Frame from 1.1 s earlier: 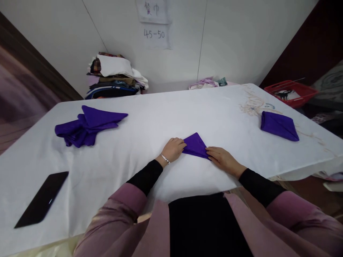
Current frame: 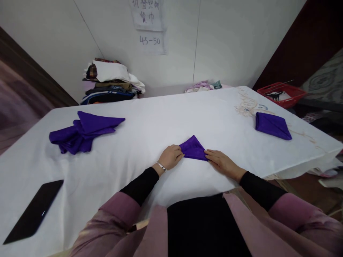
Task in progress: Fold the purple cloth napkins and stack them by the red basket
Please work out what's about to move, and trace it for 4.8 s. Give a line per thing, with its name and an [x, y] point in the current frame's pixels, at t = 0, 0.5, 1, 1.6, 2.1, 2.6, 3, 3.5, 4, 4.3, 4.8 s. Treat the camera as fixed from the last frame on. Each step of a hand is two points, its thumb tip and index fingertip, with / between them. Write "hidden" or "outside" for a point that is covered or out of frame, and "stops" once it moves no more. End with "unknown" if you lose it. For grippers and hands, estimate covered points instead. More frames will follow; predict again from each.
left hand: [183, 155]/[183, 157] [194, 150]/[185, 149] [192, 150]/[191, 140] [192, 150]/[191, 140] [183, 151]/[179, 142] [184, 146]/[182, 147] [188, 150]/[184, 151] [190, 147]/[190, 144] [195, 147]/[195, 142] [190, 141]/[191, 140] [188, 140]/[188, 139]
right hand: [210, 160]/[203, 157] [209, 163]/[203, 157] [205, 160]/[199, 150] [190, 160]/[193, 144] [192, 161]/[194, 145] [192, 160]/[194, 144] [196, 153]/[199, 133] [202, 153]/[195, 141] [207, 140]/[197, 130] [202, 125]/[197, 122] [195, 141]/[194, 135]

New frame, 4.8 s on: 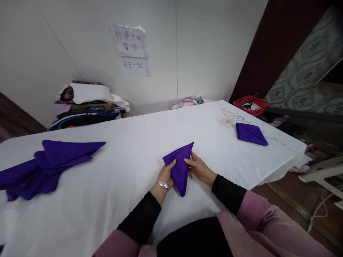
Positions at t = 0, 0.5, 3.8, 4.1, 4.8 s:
purple cloth napkin: [180, 165] [206, 147] [227, 126] [231, 130] [231, 130]
right hand: [185, 160]/[183, 153] [210, 142]/[209, 137] [231, 136]/[228, 129] [230, 139]/[230, 134] [224, 156]/[224, 148]

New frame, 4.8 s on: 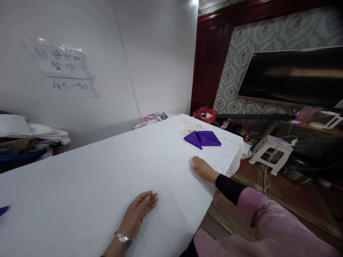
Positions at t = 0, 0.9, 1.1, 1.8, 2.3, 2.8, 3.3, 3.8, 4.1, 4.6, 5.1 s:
purple cloth napkin: [3, 210] [3, 210] [3, 210] [3, 210] outside [137, 201] [134, 200] [138, 201] [129, 208] [144, 189] [144, 188]
left hand: [152, 196]/[152, 194] [54, 248]/[62, 239] outside unknown
right hand: [193, 168]/[191, 159] [134, 227]/[127, 219] [137, 226]/[129, 218] [140, 227]/[125, 220] [140, 226]/[126, 220] [143, 193]/[141, 179] [142, 201]/[137, 193] [151, 195]/[146, 194] [134, 231]/[120, 218] [148, 177]/[147, 176] [150, 178]/[153, 165]

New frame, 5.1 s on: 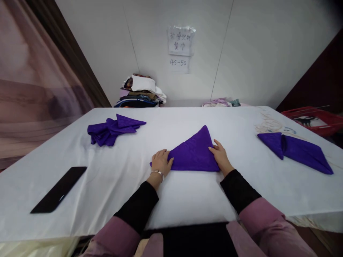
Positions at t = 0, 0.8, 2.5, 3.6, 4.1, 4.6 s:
purple cloth napkin: [193, 153] [194, 154] [188, 163] [186, 179] [192, 171] [190, 172]
left hand: [172, 158]/[170, 152] [168, 155]/[169, 153] [150, 162]/[150, 155] [159, 168]/[156, 160] [161, 165]/[161, 164] [160, 162]/[159, 164]
right hand: [209, 147]/[213, 139] [211, 146]/[213, 138] [233, 166]/[232, 156] [204, 160]/[202, 161] [224, 146]/[226, 148] [225, 171]/[217, 163]

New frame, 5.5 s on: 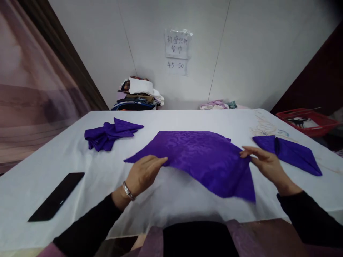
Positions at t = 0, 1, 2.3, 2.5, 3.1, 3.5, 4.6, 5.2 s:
purple cloth napkin: [196, 157] [195, 175] [190, 113] [190, 144] [192, 169] [193, 170] [205, 164] [209, 155]
left hand: [159, 165]/[168, 160] [142, 195]/[155, 185] [104, 112]/[107, 107] [128, 168]/[136, 162] [136, 204]/[147, 200] [138, 195]/[147, 189] [181, 175]/[185, 168] [179, 170]/[182, 165]
right hand: [247, 156]/[243, 149] [237, 212]/[221, 194] [269, 124]/[265, 115] [251, 157]/[249, 154] [250, 190]/[249, 191] [256, 193]/[247, 187] [185, 185]/[178, 168] [215, 134]/[214, 132]

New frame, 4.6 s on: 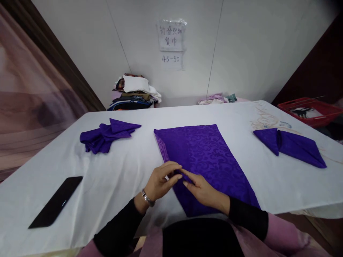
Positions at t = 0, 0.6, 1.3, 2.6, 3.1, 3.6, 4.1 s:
purple cloth napkin: [204, 163] [208, 152] [208, 151] [192, 171] [209, 63] [199, 164] [174, 175]
left hand: [179, 175]/[183, 168] [178, 169]/[181, 164] [178, 166]/[180, 165] unknown
right hand: [184, 185]/[177, 169] [214, 130]/[213, 128] [206, 133]/[204, 133] [214, 124]/[214, 125] unknown

